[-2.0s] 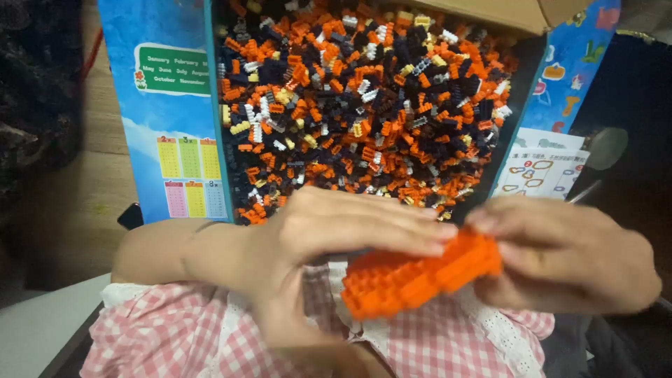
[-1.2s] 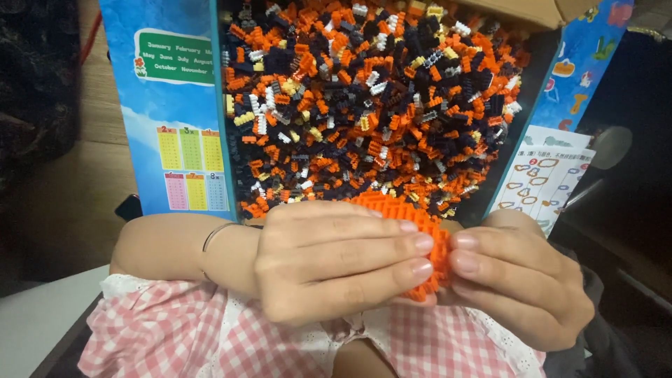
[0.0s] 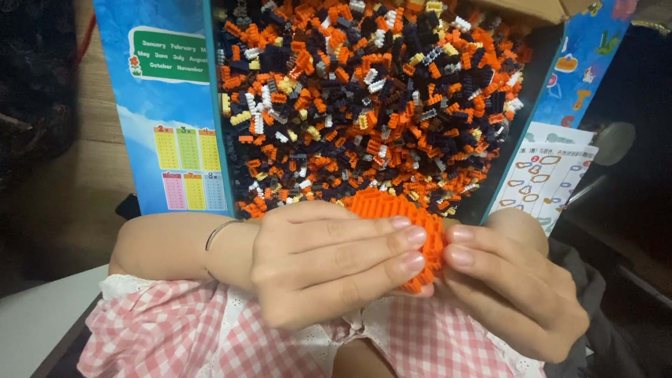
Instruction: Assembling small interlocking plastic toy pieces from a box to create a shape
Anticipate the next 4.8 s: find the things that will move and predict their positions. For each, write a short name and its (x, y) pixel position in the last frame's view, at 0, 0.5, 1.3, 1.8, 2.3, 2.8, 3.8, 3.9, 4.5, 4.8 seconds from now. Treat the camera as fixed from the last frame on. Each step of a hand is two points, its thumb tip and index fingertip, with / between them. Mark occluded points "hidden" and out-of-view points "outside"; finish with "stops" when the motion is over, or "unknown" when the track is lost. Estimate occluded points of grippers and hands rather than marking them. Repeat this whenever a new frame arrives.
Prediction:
orange assembled brick shape: (399, 236) (385, 249) (389, 231) (380, 237) (389, 243) (387, 239) (387, 236) (388, 236) (387, 232) (382, 239)
small orange brick: hidden hidden (452, 241) (466, 253) (451, 255) hidden hidden hidden hidden hidden
left hand: (415, 280)/(415, 260) (396, 266)/(414, 232) (395, 238)/(408, 221) (396, 252)/(414, 235) (396, 257)/(410, 239) (396, 251)/(410, 235) (391, 246)/(406, 234) (391, 246)/(406, 234) (391, 239)/(406, 227) (393, 246)/(403, 223)
right hand: (433, 280)/(445, 266) (442, 269)/(449, 232) (459, 251)/(461, 232) (476, 268)/(472, 254) (468, 265)/(454, 254) (464, 264)/(450, 251) (469, 250)/(450, 246) (469, 256)/(451, 248) (460, 265)/(444, 241) (441, 271)/(440, 246)

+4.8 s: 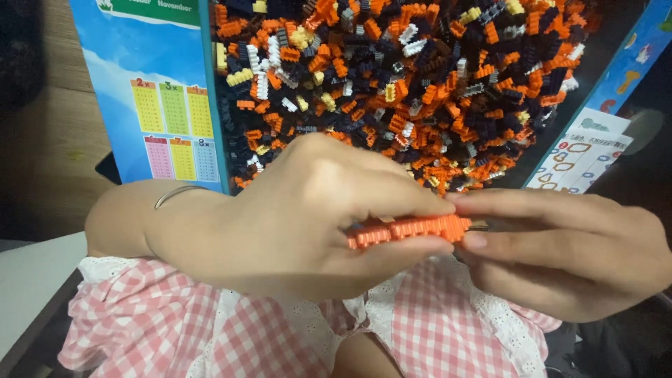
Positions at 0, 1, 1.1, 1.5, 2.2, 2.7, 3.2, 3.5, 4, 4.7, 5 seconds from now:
orange assembled brick shape: (410, 230) (449, 237) (451, 236) (463, 245) (455, 249) (405, 243) (442, 292) (378, 296) (373, 305) (370, 290) (362, 288)
small orange brick: hidden hidden hidden hidden hidden hidden hidden (467, 318) (458, 317) (447, 316) (430, 310)
left hand: (433, 246)/(451, 220) (440, 246)/(454, 223) (443, 244)/(454, 221) (459, 263)/(469, 239) (440, 290)/(466, 257) (434, 267)/(447, 242) outside/(502, 348) (388, 319)/(354, 324) (388, 345)/(383, 331) (387, 335)/(384, 328) (383, 334)/(371, 315)
right hand: (466, 266)/(472, 240) (475, 271)/(498, 251) (472, 266)/(502, 252) (476, 269)/(491, 246) (451, 295)/(492, 278) (461, 256)/(474, 235) (521, 324)/(547, 316) (466, 336)/(485, 315) (442, 341)/(432, 322) (449, 319)/(449, 308) (446, 324)/(443, 315)

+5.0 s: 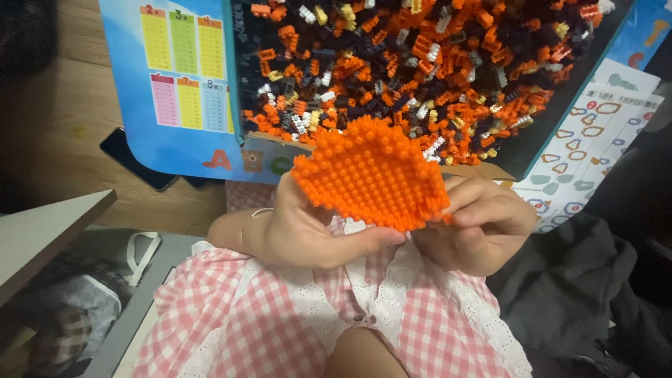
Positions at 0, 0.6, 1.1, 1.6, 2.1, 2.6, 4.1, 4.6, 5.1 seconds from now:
orange assembled brick shape: (372, 175) (382, 189) (384, 195) (386, 198) (388, 198) (390, 199) (390, 218) (389, 239) (390, 215)
left hand: (394, 238)/(382, 194) (399, 245)/(385, 197) (403, 246)/(389, 196) (404, 249)/(396, 197) (406, 248)/(398, 194) (407, 245)/(389, 174) (408, 238)/(415, 195) (412, 252)/(422, 219) (409, 262)/(407, 239)
right hand: (465, 235)/(461, 220) (421, 230)/(456, 230) (434, 223)/(457, 227) (431, 227)/(455, 234) (432, 227)/(460, 230) (429, 233)/(457, 231) (435, 241)/(467, 212) (437, 259)/(448, 227) (432, 253)/(458, 263)

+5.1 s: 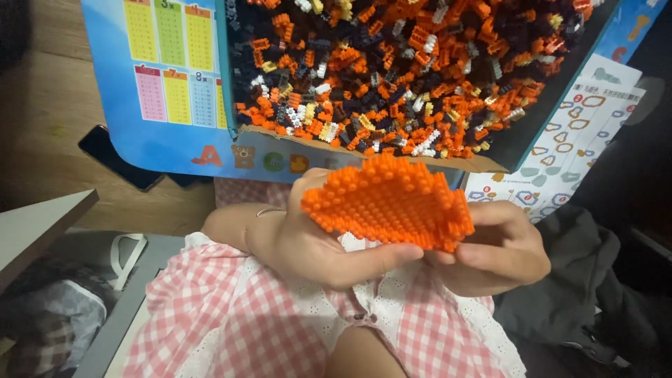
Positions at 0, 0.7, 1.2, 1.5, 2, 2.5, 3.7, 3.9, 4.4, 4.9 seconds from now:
orange assembled brick shape: (388, 205) (390, 211) (392, 216) (393, 215) (397, 217) (396, 214) (398, 211) (398, 213) (396, 210) (396, 202)
small orange brick: hidden (463, 250) (456, 247) (456, 243) (455, 238) (453, 235) (451, 228) (450, 228) stops
left hand: (410, 252)/(409, 228) (415, 256)/(408, 224) (416, 249)/(405, 223) (415, 248)/(409, 215) (415, 245)/(412, 196) (413, 243)/(407, 194) (410, 234)/(408, 188) (413, 237)/(411, 185) (413, 235)/(412, 187) (409, 234)/(412, 193)
right hand: (429, 243)/(458, 251) (446, 242)/(474, 257) (439, 251)/(460, 253) (429, 247)/(468, 247) (432, 254)/(461, 244) (435, 242)/(460, 233) (449, 241)/(462, 220) (449, 242)/(463, 219) (446, 238)/(459, 215) (447, 248)/(456, 220)

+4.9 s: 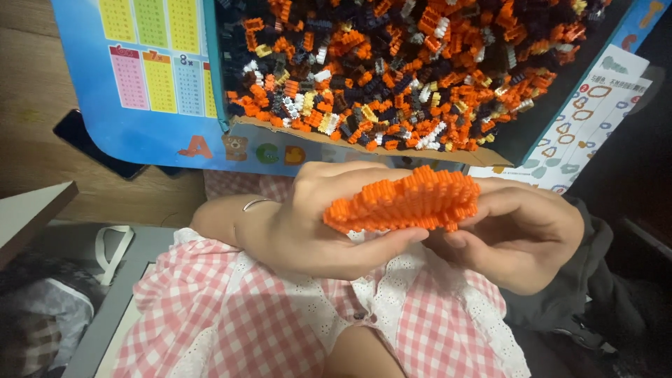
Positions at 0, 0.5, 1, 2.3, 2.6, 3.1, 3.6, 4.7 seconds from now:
orange assembled brick shape: (402, 202) (405, 199) (406, 199) (369, 237) (363, 249) (423, 266) (417, 223) (413, 244)
left hand: (417, 238)/(424, 196) (416, 239)/(413, 216) (411, 238)/(421, 207) (389, 268)/(396, 222) (373, 252)/(387, 241) (396, 328)/(444, 251) (412, 232)/(420, 194) (406, 267)/(434, 196)
right hand: (451, 248)/(463, 220) (457, 242)/(466, 219) (453, 242)/(461, 223) (422, 256)/(443, 236) (417, 269)/(424, 235) (480, 254)/(468, 226) (436, 234)/(439, 178) (434, 222)/(445, 187)

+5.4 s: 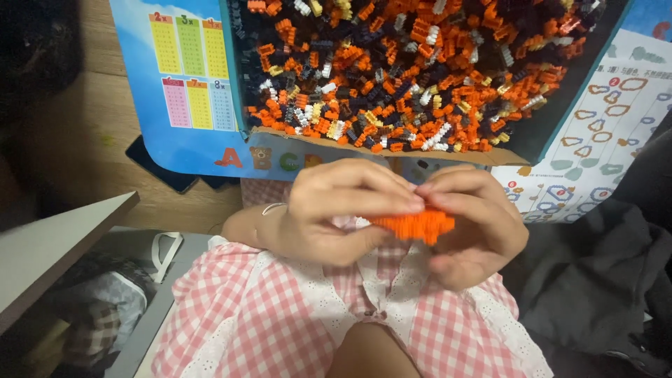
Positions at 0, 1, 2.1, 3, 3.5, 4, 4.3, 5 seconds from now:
orange assembled brick shape: (414, 225) (422, 242) (230, 150) (243, 85) (268, 86) (264, 87) (288, 96) (345, 205)
left hand: (394, 233)/(410, 211) (393, 247)/(419, 233) (266, 170)/(188, 121) (255, 111)/(175, 51) (276, 112)/(205, 46) (277, 114)/(206, 53) (303, 127)/(250, 69) (358, 221)/(319, 180)
right hand: (430, 258)/(440, 194) (427, 264)/(457, 255) (468, 130)/(479, 118) (391, 87)/(361, 81) (375, 81)/(374, 70) (378, 119)/(381, 107) (459, 133)/(462, 135) (475, 221)/(492, 194)

